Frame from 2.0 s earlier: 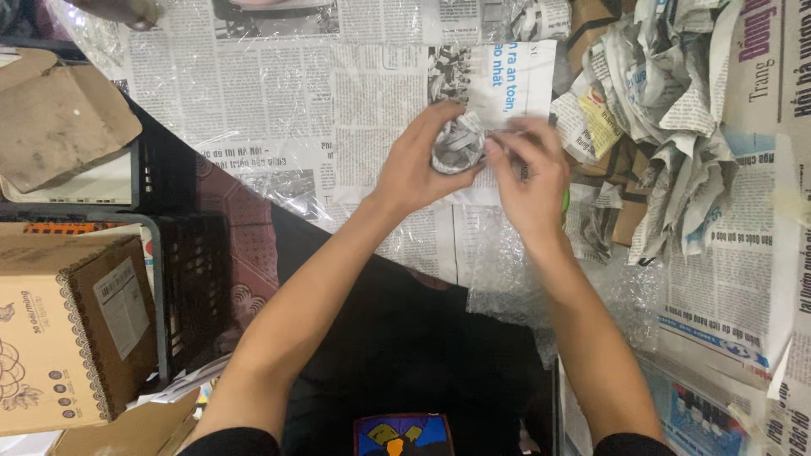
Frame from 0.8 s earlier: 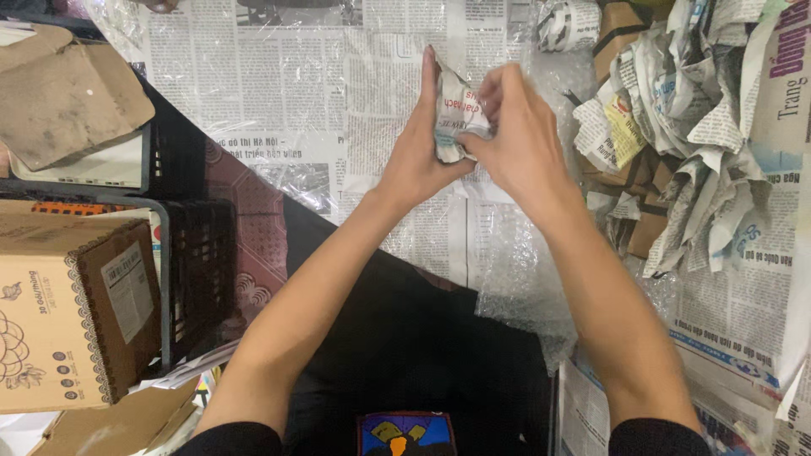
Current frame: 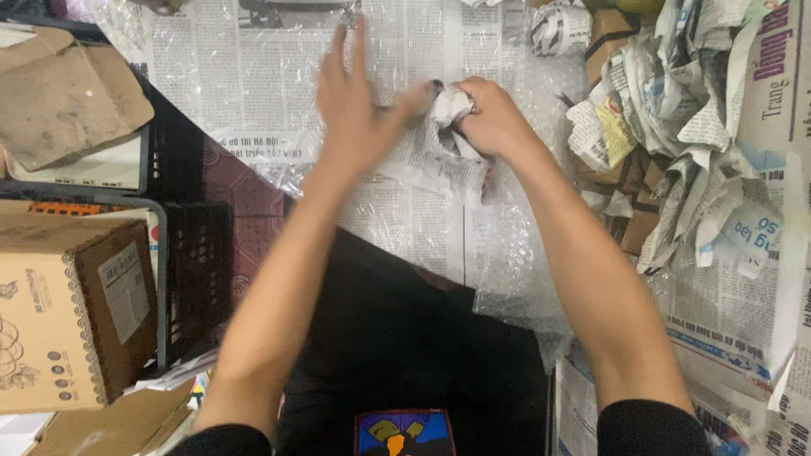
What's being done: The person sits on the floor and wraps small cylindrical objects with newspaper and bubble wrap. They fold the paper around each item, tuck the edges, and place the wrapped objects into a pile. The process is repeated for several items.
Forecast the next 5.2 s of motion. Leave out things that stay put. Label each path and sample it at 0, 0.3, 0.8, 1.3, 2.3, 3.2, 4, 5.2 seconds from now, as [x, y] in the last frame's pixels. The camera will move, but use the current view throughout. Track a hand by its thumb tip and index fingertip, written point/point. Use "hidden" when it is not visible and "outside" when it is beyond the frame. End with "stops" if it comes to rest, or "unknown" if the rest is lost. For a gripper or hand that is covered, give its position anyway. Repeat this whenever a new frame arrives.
newspaper-wrapped cup: [456, 117] [452, 114] [457, 123] [461, 129] [461, 135] [452, 126] [443, 162] [448, 171]
newspaper sheet with red lettering: [437, 146] [419, 146] [441, 166] [455, 145] [459, 160] [444, 150] [419, 165] [436, 174]
left hand: [437, 119]/[381, 27] [409, 112]/[399, 97] [465, 88]/[452, 85] [458, 123]/[455, 63] [445, 116]/[466, 90] [438, 118]/[435, 80] [429, 157]/[418, 111] [442, 163]/[436, 135]
right hand: [451, 118]/[443, 97] [460, 118]/[451, 92] [458, 128]/[457, 88] [449, 119]/[456, 107] [461, 122]/[466, 96] [462, 119]/[470, 101] [461, 151]/[472, 145] [468, 161]/[478, 149]

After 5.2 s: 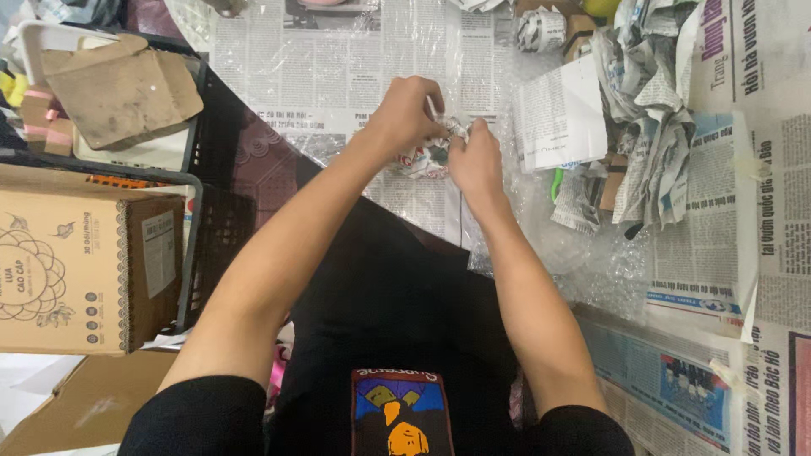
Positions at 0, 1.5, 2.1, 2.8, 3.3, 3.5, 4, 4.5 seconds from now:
newspaper-wrapped cup: [444, 147] [441, 149] [434, 154] [438, 154] [426, 149] [425, 149] [433, 162] [434, 167]
newspaper sheet with red lettering: [433, 149] [422, 138] [434, 145] [438, 152] [425, 147] [425, 146] [433, 162] [434, 167]
left hand: [438, 133]/[434, 113] [411, 159]/[413, 167] [420, 148]/[449, 116] [426, 144]/[427, 132] [422, 141]/[433, 113] [419, 139]/[437, 121] [432, 129]/[445, 128] [408, 123]/[420, 154]
right hand: [460, 140]/[470, 133] [458, 147]/[473, 102] [444, 152]/[449, 139] [437, 142]/[434, 130] [440, 137]/[434, 116] [425, 153]/[427, 139] [452, 151]/[449, 148] [458, 141]/[443, 138]

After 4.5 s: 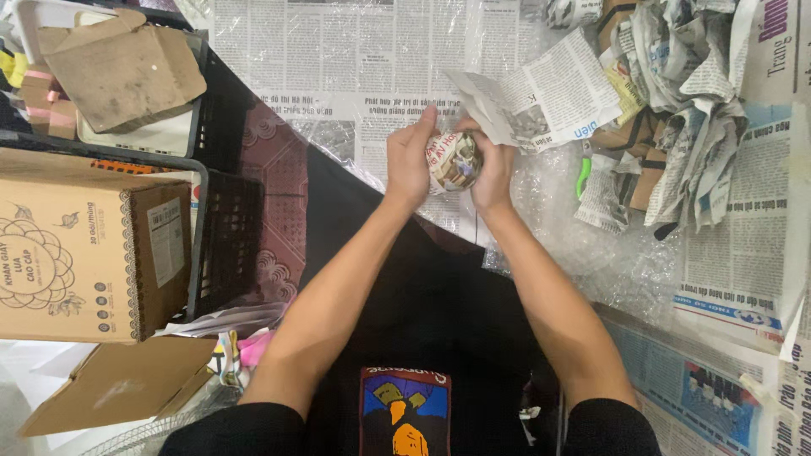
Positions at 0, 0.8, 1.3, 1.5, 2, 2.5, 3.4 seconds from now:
left hand: [428, 113]/[439, 147] [442, 124]/[454, 163] [453, 97]/[453, 141] [439, 99]/[458, 128] [451, 114]/[442, 157] [429, 118]/[456, 136] [448, 104]/[443, 139]
right hand: [481, 134]/[464, 129] [480, 120]/[475, 117] [470, 108]/[470, 91] [490, 106]/[494, 89] [456, 125]/[450, 130] [488, 121]/[489, 100] [457, 107]/[461, 146]

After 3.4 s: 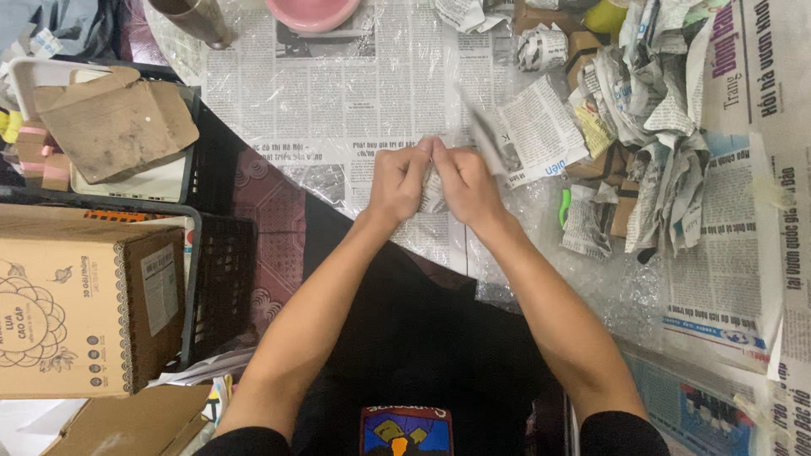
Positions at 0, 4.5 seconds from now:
newspaper sheet with blue lettering: [530, 130] [328, 154]
left hand: [425, 140]/[423, 172] [341, 226]/[291, 211]
right hand: [434, 142]/[441, 177] [424, 67]/[432, 54]

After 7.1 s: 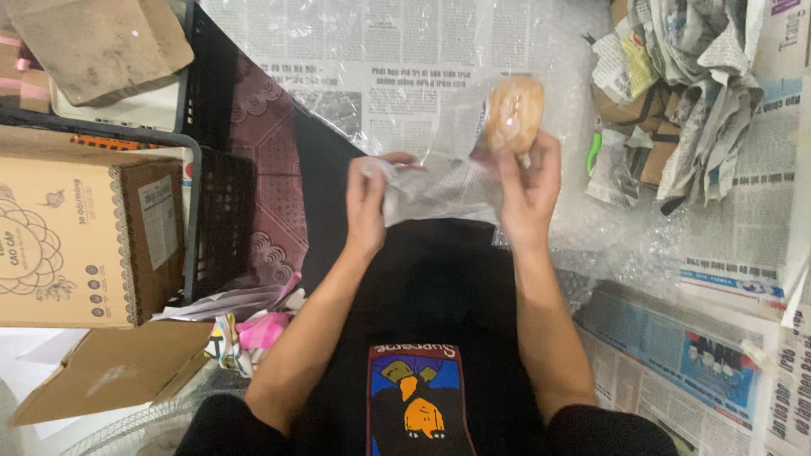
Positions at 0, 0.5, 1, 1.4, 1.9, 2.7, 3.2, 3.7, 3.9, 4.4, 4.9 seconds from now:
newspaper sheet with blue lettering: [437, 190] [424, 154] [431, 155] [445, 141] [447, 140] [426, 131] [429, 126] [429, 122] [431, 121] [439, 130] [436, 146]
small orange and white bowl: [514, 115] [435, 156] [438, 155] [432, 150] [430, 154] hidden hidden hidden hidden hidden hidden
left hand: [374, 168]/[388, 162] [351, 163]/[351, 150] [390, 207]/[415, 184] [430, 192]/[424, 172] [434, 186]/[427, 170] [416, 177]/[421, 171] [418, 173]/[397, 136] [425, 156]/[372, 85] [422, 147]/[371, 85] [415, 138]/[413, 127] [406, 139]/[409, 130]
right hand: [502, 159]/[516, 140] [435, 193]/[436, 180] [441, 183]/[437, 158] [503, 182]/[511, 155] [509, 173]/[527, 148] [439, 194]/[459, 159] [428, 194]/[434, 170] [424, 188]/[429, 170] [426, 191]/[430, 172] [427, 190]/[433, 174] [432, 195]/[434, 177]

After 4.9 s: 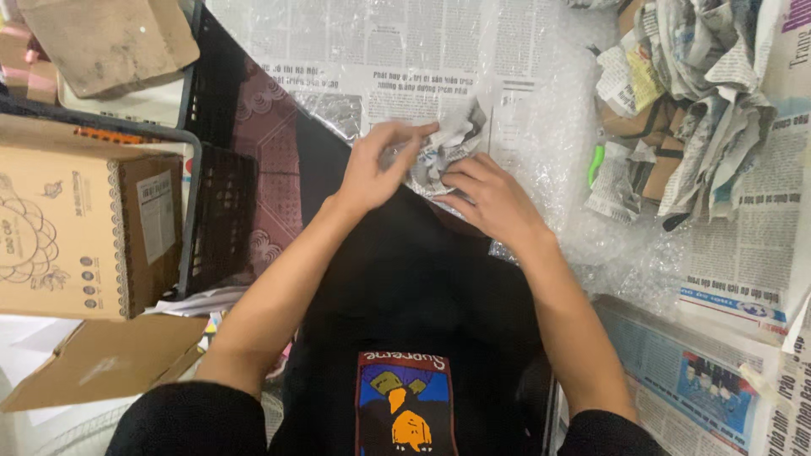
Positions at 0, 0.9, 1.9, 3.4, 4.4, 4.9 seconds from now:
newspaper sheet with blue lettering: [447, 149] [452, 152] [450, 164] [470, 180] [473, 186] [476, 184]
left hand: [417, 140]/[421, 132] [444, 148]/[445, 124] [439, 207]/[460, 137] [464, 196]/[465, 189] [455, 229]/[464, 201] [467, 226]/[451, 201]
right hand: [440, 200]/[444, 181] [470, 165]/[477, 148] [479, 154]/[474, 128] [476, 160]/[462, 140] [468, 166]/[449, 153] [473, 168]/[464, 142]

